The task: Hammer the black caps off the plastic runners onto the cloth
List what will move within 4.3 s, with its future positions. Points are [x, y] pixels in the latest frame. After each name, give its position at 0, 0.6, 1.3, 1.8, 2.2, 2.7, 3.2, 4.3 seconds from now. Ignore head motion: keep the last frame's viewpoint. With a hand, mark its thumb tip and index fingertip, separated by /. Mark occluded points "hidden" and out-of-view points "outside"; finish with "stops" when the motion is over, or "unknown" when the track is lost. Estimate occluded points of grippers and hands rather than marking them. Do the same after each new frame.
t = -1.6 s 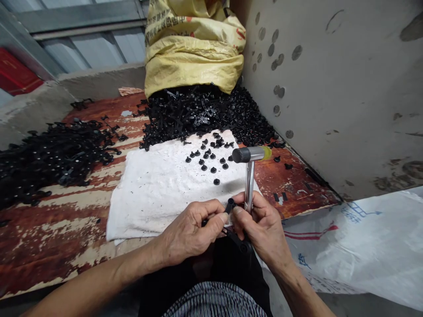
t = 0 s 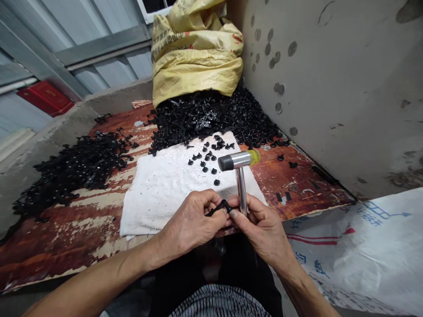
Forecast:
steel mallet with black and yellow tips: [241, 185] [240, 188] [244, 187] [241, 185] [240, 187] [240, 189] [248, 187] [258, 185]
black plastic lattice runner with caps: [221, 216] [220, 216] [223, 217] [216, 220] [215, 219] [211, 218] [194, 216] [229, 220]
left hand: [227, 213]/[220, 218] [226, 215]/[221, 218] [225, 213]/[223, 219] [223, 214]/[221, 214] [222, 212]/[218, 215] [221, 209]/[214, 216] [210, 204]/[200, 209] [249, 204]/[230, 205]
right hand: [227, 210]/[228, 207] [228, 213]/[227, 210] [224, 208]/[227, 203] [225, 208]/[227, 204] [227, 209]/[227, 206] [229, 210]/[227, 209] [226, 204]/[227, 202] [242, 203]/[242, 198]

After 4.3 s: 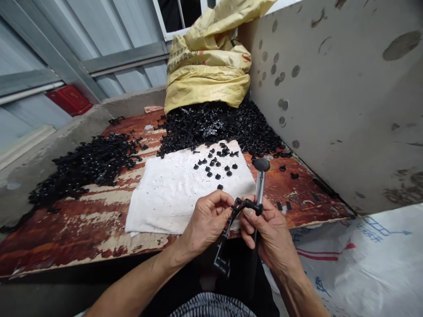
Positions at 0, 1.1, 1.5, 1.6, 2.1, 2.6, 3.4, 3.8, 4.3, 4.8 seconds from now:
steel mallet with black and yellow tips: [260, 191] [259, 193] [255, 204] [253, 202] [241, 204] [242, 200] [245, 206] [251, 199] [255, 201] [252, 205]
black plastic lattice runner with caps: [231, 222] [222, 216] [214, 216] [212, 217] [217, 225] [249, 226] [226, 215] [230, 196] [225, 201] [214, 219]
left hand: [251, 208]/[233, 208] [240, 205]/[232, 209] [236, 204]/[228, 205] [231, 204]/[228, 203] [224, 217]/[234, 212] [228, 212]/[235, 215] [223, 216]/[228, 224] [224, 208]/[229, 212] [221, 200]/[219, 204] [214, 207]/[214, 200]
right hand: [244, 206]/[245, 203] [241, 206]/[243, 205] [237, 207]/[236, 206] [236, 207]/[236, 206] [257, 219]/[230, 208] [244, 200]/[239, 217] [256, 197]/[237, 210] [253, 202]/[243, 207] [245, 208]/[243, 207] [237, 212]/[234, 214]

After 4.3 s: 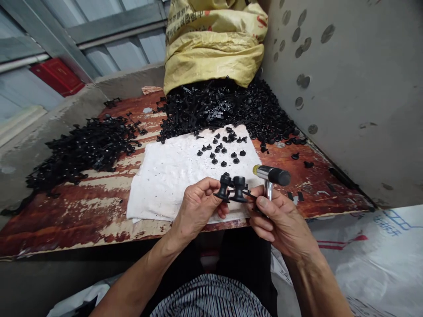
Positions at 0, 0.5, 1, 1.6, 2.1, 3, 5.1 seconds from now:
steel mallet with black and yellow tips: [269, 191] [265, 195] [254, 195] [263, 198] [250, 204] stops
black plastic lattice runner with caps: [233, 190] [220, 209] [231, 228] [254, 246] [237, 249] [259, 258] [255, 257]
left hand: [229, 189]/[225, 193] [220, 196]/[220, 189] [227, 206]/[239, 210] [231, 205]/[234, 202] [233, 206]/[229, 207] [230, 208]/[229, 210] [237, 219]/[233, 225]
right hand: [258, 199]/[253, 197] [247, 203]/[243, 204] [236, 204]/[238, 208] [244, 202]/[242, 205] [233, 205]/[231, 207] [239, 206]/[240, 214] [237, 210]/[239, 213]

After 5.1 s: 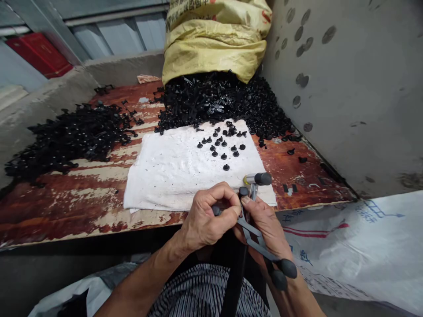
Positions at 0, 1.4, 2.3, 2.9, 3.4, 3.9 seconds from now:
steel mallet with black and yellow tips: [254, 192] [252, 192] [247, 200] [258, 207] [250, 213] [240, 211]
black plastic lattice runner with caps: [256, 240] [266, 236] [242, 239] [241, 252] [226, 261] [226, 240]
left hand: [239, 206]/[235, 211] [234, 193]/[247, 197] unknown
right hand: [240, 197]/[240, 202] [240, 196]/[238, 196] [238, 204]/[229, 203] [236, 207]/[237, 209] [224, 213]/[226, 219] [219, 219]/[223, 214]

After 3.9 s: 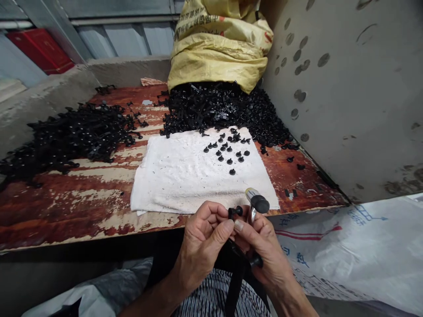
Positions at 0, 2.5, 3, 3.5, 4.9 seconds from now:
steel mallet with black and yellow tips: [254, 212] hidden hidden hidden [259, 184]
black plastic lattice runner with caps: hidden hidden hidden [201, 160] [215, 180]
left hand: [232, 218]/[227, 218] [128, 124]/[132, 126] [166, 125]/[169, 124] [187, 162]/[182, 168] [218, 171]/[212, 181]

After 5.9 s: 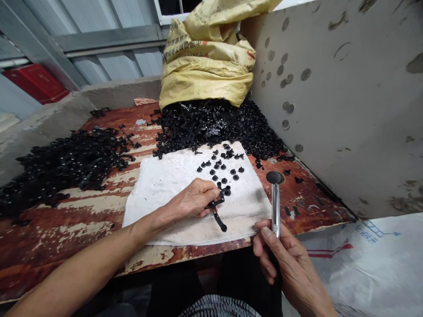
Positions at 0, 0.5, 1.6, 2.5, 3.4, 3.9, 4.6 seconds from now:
steel mallet with black and yellow tips: [276, 211] [275, 210] [274, 211] [269, 192] [273, 191] [242, 187] [260, 186]
black plastic lattice runner with caps: [217, 203] [217, 204] [216, 202] [214, 202] [223, 209] [223, 211] [212, 183]
left hand: [223, 192]/[216, 204] [221, 192]/[215, 204] [220, 192]/[214, 203] [218, 195]/[207, 202] [227, 204]/[216, 215] [222, 203]/[213, 189] [218, 178]/[214, 184]
right hand: [262, 226]/[254, 225] [262, 226]/[254, 225] [264, 227]/[255, 226] [294, 232]/[283, 200] [266, 211]/[255, 205] [233, 202]/[241, 209] [251, 192]/[255, 200]

